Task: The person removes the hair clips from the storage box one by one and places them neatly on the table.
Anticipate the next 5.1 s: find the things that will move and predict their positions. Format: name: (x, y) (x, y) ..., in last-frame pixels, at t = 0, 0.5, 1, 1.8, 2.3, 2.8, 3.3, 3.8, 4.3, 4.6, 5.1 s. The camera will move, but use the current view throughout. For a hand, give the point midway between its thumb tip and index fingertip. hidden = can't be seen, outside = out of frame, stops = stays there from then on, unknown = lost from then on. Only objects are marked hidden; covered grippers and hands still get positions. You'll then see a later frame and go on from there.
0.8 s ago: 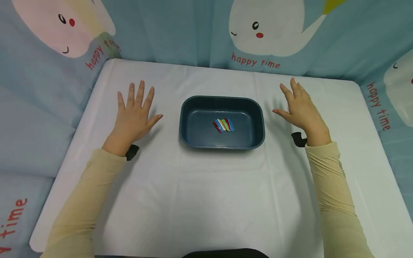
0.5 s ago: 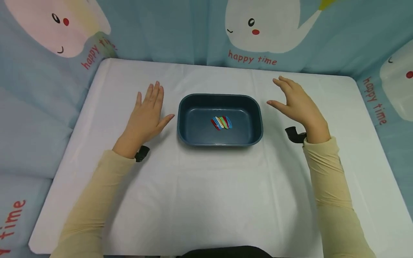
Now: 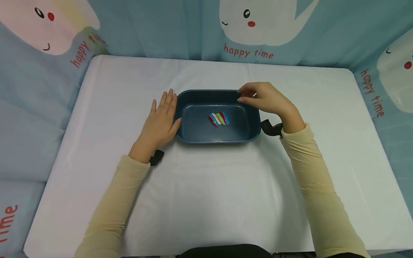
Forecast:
blue hair clip: (226, 118) (226, 118) (226, 118) (226, 117) (225, 115) (230, 106) (243, 102) (252, 98) (259, 97) (263, 99) (261, 105)
right hand: (236, 97) (223, 111) (223, 116) (223, 115) (222, 113) (229, 105) (242, 101) (253, 98) (260, 97) (264, 98) (262, 104)

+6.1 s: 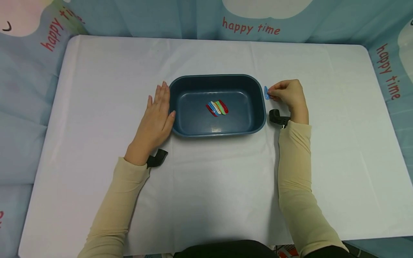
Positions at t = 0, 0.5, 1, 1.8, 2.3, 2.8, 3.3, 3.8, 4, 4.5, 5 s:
right hand: (265, 91) (266, 91) (269, 89) (270, 80) (259, 80) (251, 83) (247, 84) (233, 86) (225, 88) (219, 96) (220, 98)

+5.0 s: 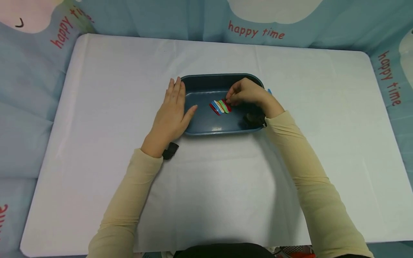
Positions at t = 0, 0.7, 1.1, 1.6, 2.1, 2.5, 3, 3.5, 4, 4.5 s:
red hair clip: (228, 105) (228, 105) (228, 105) (228, 105) (227, 102) (226, 99) (229, 95) (241, 91) (253, 91) (270, 88)
right hand: (224, 99) (224, 103) (224, 103) (224, 102) (223, 98) (222, 96) (227, 92) (239, 90) (253, 88) (269, 87)

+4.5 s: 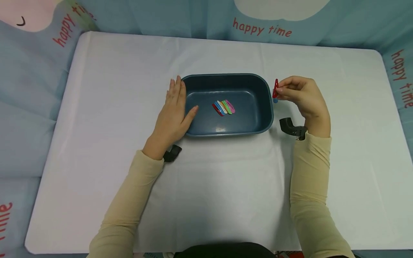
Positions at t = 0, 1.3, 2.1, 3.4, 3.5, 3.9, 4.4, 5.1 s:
red hair clip: (276, 89) (281, 96) stops
right hand: (274, 88) (279, 94) (279, 94) (281, 93) (282, 92) (283, 91) (281, 87) (272, 84)

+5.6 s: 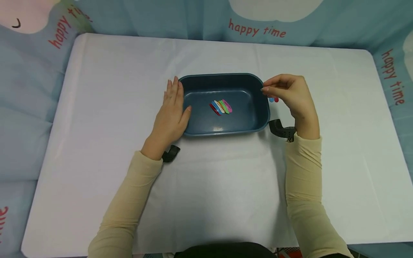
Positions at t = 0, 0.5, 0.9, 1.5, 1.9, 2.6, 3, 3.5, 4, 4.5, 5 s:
pink hair clip: (228, 106) (228, 106) (228, 106) (228, 106) (228, 106) (228, 106) (227, 106) (228, 105) (228, 105) (229, 102) (229, 96)
right hand: (260, 86) (247, 82) (236, 81) (225, 90) (224, 95) (225, 103) (225, 104) (225, 105) (225, 102) (225, 100) (227, 95)

